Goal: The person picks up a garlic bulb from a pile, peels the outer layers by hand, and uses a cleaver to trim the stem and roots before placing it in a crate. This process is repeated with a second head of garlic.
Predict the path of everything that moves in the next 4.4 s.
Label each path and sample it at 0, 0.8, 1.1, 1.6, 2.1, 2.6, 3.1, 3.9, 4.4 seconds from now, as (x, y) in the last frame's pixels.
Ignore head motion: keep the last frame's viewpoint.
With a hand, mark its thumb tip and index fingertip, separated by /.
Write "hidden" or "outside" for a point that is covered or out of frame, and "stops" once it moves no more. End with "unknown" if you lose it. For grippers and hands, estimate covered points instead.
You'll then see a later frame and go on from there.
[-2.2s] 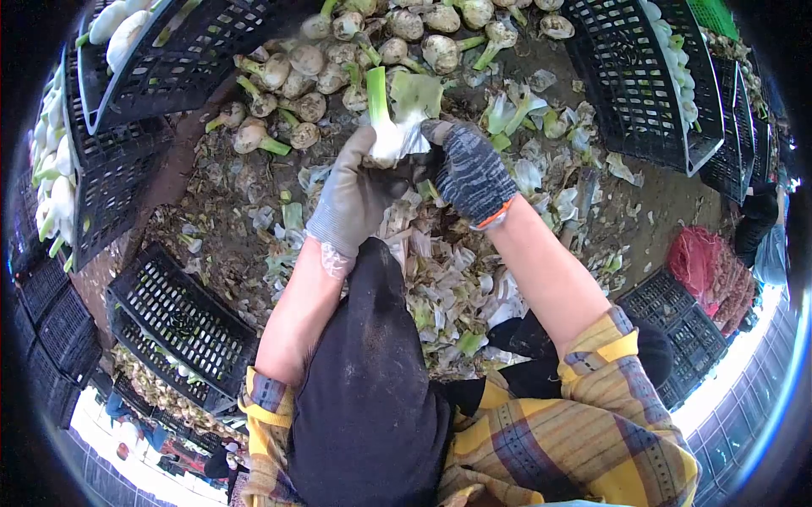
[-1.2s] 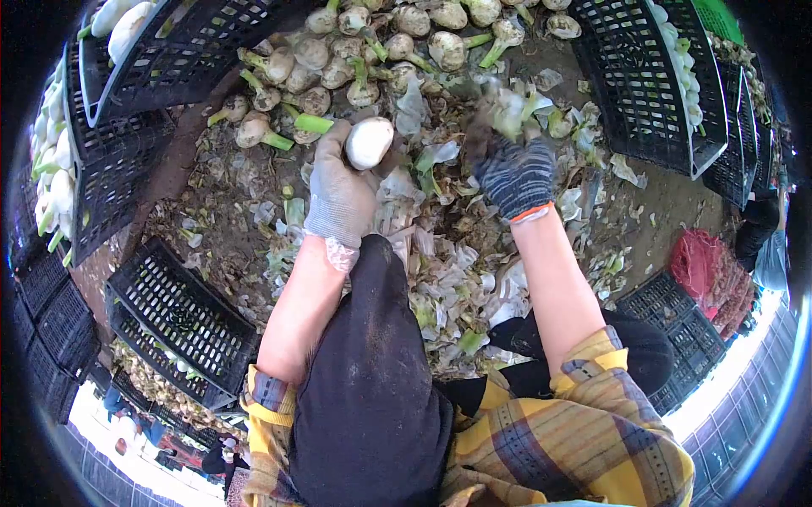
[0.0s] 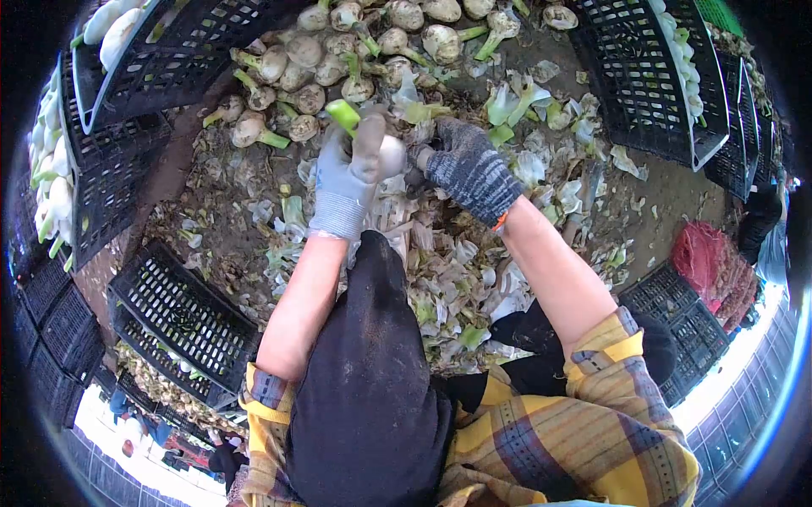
garlic bulb with green stem: (383, 155) (380, 162) (379, 156) (375, 144) (378, 151) (364, 142) (358, 148) (356, 146) hidden
left hand: (373, 121)/(376, 118) (367, 119)/(388, 119) (370, 117)/(380, 120) (360, 115)/(346, 117) (370, 120)/(364, 120) (333, 111)/(356, 113) (316, 126)/(352, 118) (313, 117)/(345, 115) (230, 112)/(253, 103)
right hand: (417, 155)/(416, 146) (403, 157)/(388, 155) (409, 155)/(402, 162) (429, 130)/(422, 130) (408, 148)/(393, 148) (422, 135)/(428, 131) (364, 168)/(387, 148) (428, 150)/(439, 108) (401, 120)/(408, 95)

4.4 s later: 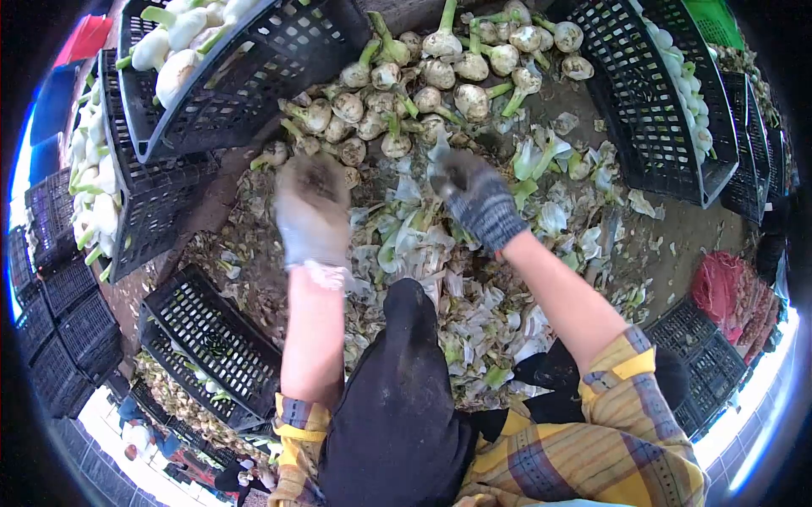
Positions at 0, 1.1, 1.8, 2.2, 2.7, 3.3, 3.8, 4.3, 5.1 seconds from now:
garlic bulb with green stem: hidden (396, 194) (396, 201) (401, 205) (412, 196) (410, 196) (401, 199) (388, 196) (414, 220)
left hand: (286, 166)/(307, 159) (382, 179)/(385, 172) (377, 177)/(380, 175) (373, 174)/(403, 183) (394, 174)/(409, 182) (392, 181)/(412, 177) (382, 179)/(406, 177) (362, 176)/(389, 170) (405, 194)/(425, 189)
right hand: (438, 181)/(444, 156) (410, 191)/(409, 187) (411, 197)/(419, 197) (422, 203)/(424, 197) (432, 187)/(435, 186) (436, 196)/(432, 189) (435, 194)/(425, 191) (488, 190)/(474, 178) (434, 211)/(421, 214)

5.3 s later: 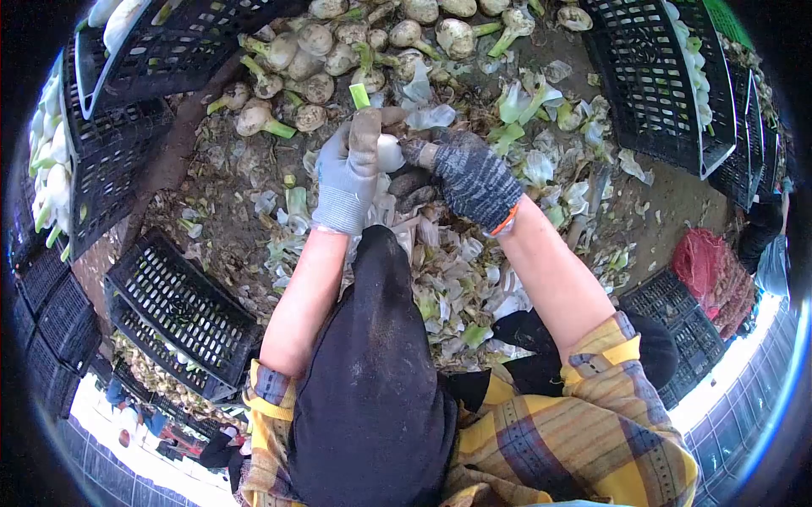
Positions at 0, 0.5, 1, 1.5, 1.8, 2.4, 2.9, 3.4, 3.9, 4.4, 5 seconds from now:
garlic bulb with green stem: (386, 153) (372, 135) (378, 150) (385, 143) (372, 139) (366, 147) (377, 158) (381, 150) (362, 143) (379, 148) (738, 61)
left hand: (370, 113)/(391, 119) (367, 118)/(369, 109) (363, 101)/(390, 116) (358, 108)/(375, 118) (340, 107)/(367, 109) (335, 110)/(360, 105) (352, 101)/(377, 107) (350, 103)/(371, 118) (328, 114)/(357, 112) (346, 105)/(360, 113) (354, 93)/(377, 90)
right hand: (411, 153)/(400, 153) (427, 140)/(421, 134) (404, 142)/(386, 141) (417, 140)/(405, 136) (433, 139)/(425, 131) (417, 144)/(413, 140) (399, 155)/(380, 148) (409, 146)/(399, 147) (410, 158)/(415, 139) (420, 131)/(396, 126) (695, 52)/(665, 23)

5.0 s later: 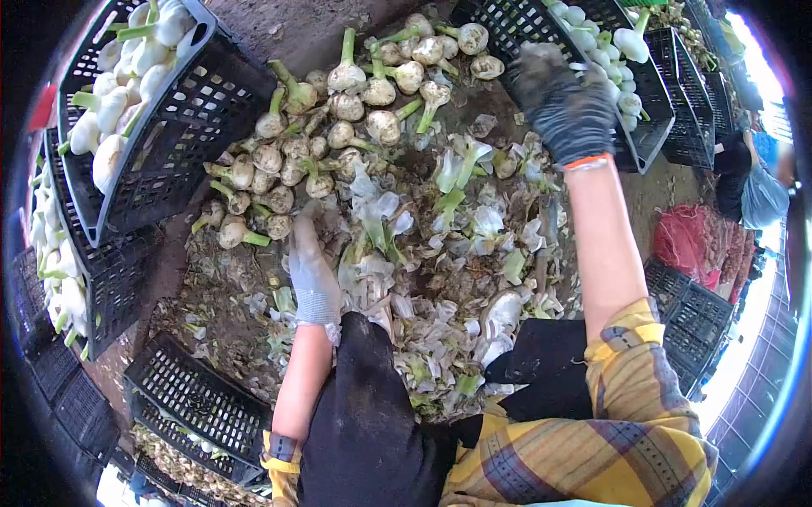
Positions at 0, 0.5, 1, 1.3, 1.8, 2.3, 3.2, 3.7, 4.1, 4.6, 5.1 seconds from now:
large garlic bulb with green stem: (383, 127) (378, 123) (325, 233) (333, 239) (333, 242) (338, 234) (340, 238) (339, 246) (320, 241) (342, 256) (346, 255)
left hand: (300, 218)/(320, 205) (315, 218)/(328, 212) (298, 225)/(323, 217) (328, 231)/(314, 215) (320, 232)/(313, 220) (345, 232)/(321, 216) (351, 237)/(329, 218) (333, 228)/(329, 223) (290, 235)/(321, 225) (304, 230)/(335, 224) (318, 230)/(339, 228)
right hand: (587, 61)/(547, 50) (368, 136)/(393, 107) (354, 225)/(354, 224) (353, 231)/(355, 223) (356, 235)/(363, 236) (371, 226)/(370, 217) (387, 232)/(380, 227) (367, 238)/(363, 226) (424, 190)/(401, 183) (361, 228)/(349, 220) (367, 243)/(360, 241)

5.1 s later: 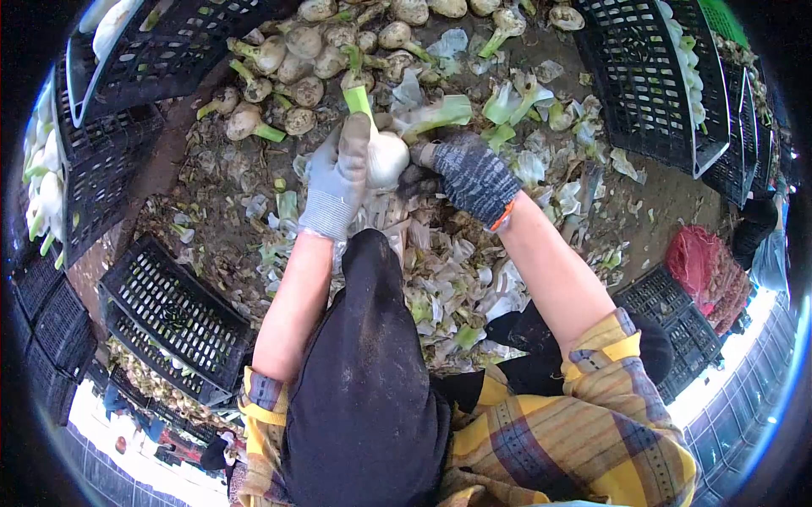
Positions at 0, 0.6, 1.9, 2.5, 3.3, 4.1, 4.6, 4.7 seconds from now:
large garlic bulb with green stem: (383, 158) (384, 160) (379, 160) (381, 153) (344, 148) stops
left hand: (363, 115)/(381, 125) (371, 131)/(375, 126) (363, 120)/(378, 124) (350, 120)/(378, 124) (314, 128)/(344, 115) (320, 130)/(350, 114) stops
right hand: (416, 148)/(404, 145) (412, 154)/(405, 142) (406, 163)/(405, 152) (423, 144)/(405, 129) (459, 120)/(459, 100) (370, 153)/(392, 145) (365, 151)/(376, 149) (362, 160)/(374, 146)

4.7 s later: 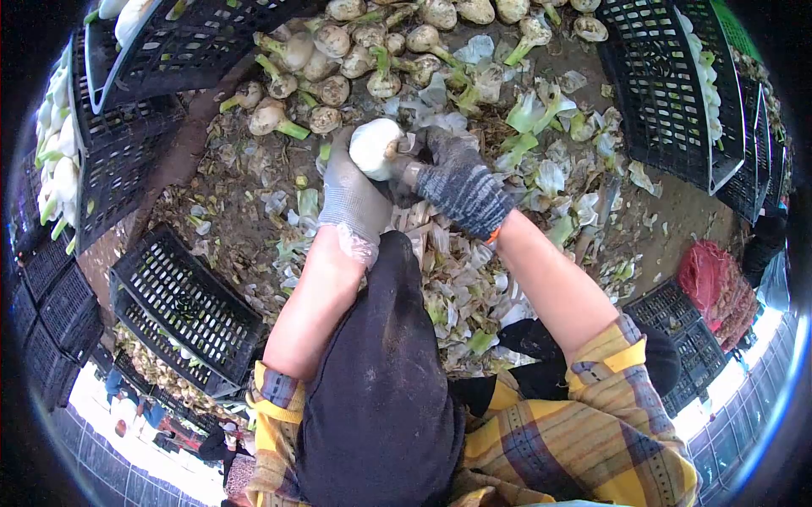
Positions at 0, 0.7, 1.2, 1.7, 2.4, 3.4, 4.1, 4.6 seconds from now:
garlic bulb with green stem: (535, 30) (535, 30) (535, 27) (434, 121) (400, 138) (410, 142) (411, 140) (409, 146)
right hand: (391, 163)/(402, 149) (467, 122)/(459, 116) (515, 31)/(546, 34) (462, 147)/(434, 81) (423, 141)/(419, 146) (439, 136)/(438, 128) (450, 140)/(448, 138) (449, 141)/(444, 130)

